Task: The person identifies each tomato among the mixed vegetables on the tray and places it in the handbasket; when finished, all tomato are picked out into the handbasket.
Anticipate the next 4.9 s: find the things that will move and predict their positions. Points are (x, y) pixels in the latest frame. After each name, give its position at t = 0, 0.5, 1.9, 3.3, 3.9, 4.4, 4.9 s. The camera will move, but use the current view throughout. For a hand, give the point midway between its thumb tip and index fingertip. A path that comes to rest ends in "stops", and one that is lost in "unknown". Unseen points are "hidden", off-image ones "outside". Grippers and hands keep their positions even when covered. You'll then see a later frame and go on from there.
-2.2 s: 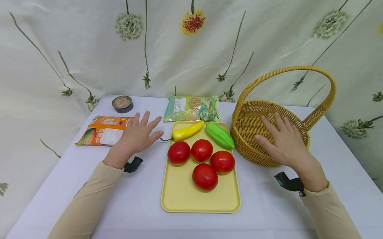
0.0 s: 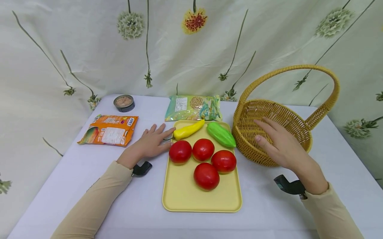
red tomato: (224, 161) (224, 161) (224, 162) (224, 161) (230, 154) (244, 141) (251, 134)
right hand: (246, 129) (236, 136) (212, 163) (212, 164) (220, 157) (234, 143) (242, 134)

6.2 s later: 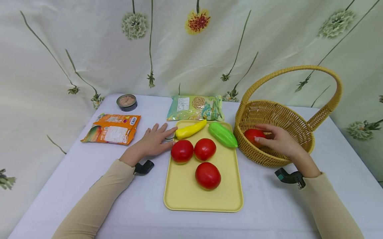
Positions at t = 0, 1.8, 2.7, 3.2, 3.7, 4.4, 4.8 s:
right hand: (246, 132) (248, 132) (250, 128) (251, 124) (244, 131) (223, 151) (211, 167)

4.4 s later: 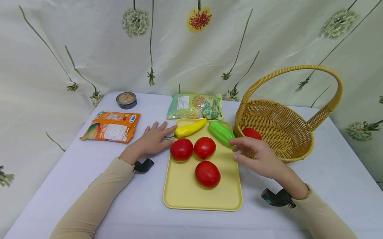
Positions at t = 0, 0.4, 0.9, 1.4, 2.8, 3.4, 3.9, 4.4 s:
red tomato: (208, 174) (208, 174) (204, 177) (205, 177) (203, 182) (210, 175) (238, 145) (255, 128)
right hand: (223, 151) (211, 167) (201, 179) (200, 177) (198, 181) (205, 174) (234, 145) (251, 127)

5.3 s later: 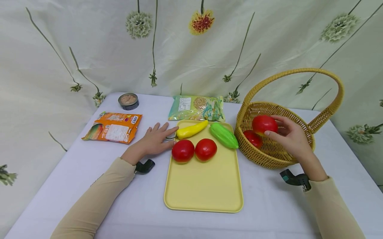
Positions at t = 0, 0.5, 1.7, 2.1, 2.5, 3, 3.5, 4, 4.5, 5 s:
red tomato: (264, 125) (267, 126) (269, 129) (269, 131) (268, 132) (267, 133) (264, 130) stops
right hand: (260, 124) (261, 124) (263, 126) (262, 130) (262, 132) (261, 132) (261, 131) (260, 131) (260, 130) (262, 125)

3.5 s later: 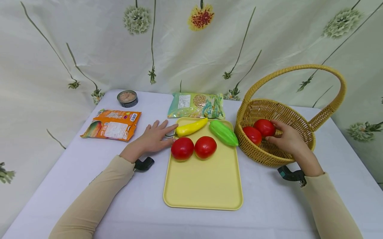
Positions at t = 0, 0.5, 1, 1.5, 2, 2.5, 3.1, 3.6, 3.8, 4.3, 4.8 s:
red tomato: (205, 147) (205, 147) (205, 147) (205, 147) (205, 147) (205, 147) (205, 148) (208, 151) (208, 151) (211, 153) (213, 155)
right hand: (261, 129) (260, 129) (260, 128) (262, 123) (252, 123) (219, 140) (199, 145) (200, 148) (201, 148) (205, 151) (204, 151)

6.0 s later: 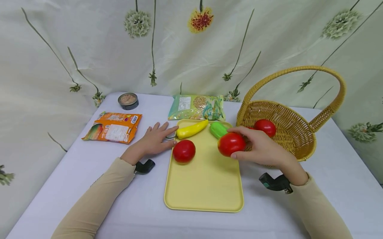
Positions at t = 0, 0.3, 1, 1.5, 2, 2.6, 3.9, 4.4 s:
red tomato: (231, 145) (246, 136) (267, 133) (275, 137) (274, 142) stops
right hand: (221, 144) (235, 136) (256, 134) (264, 137) (264, 142) (264, 143) (267, 139) (266, 137)

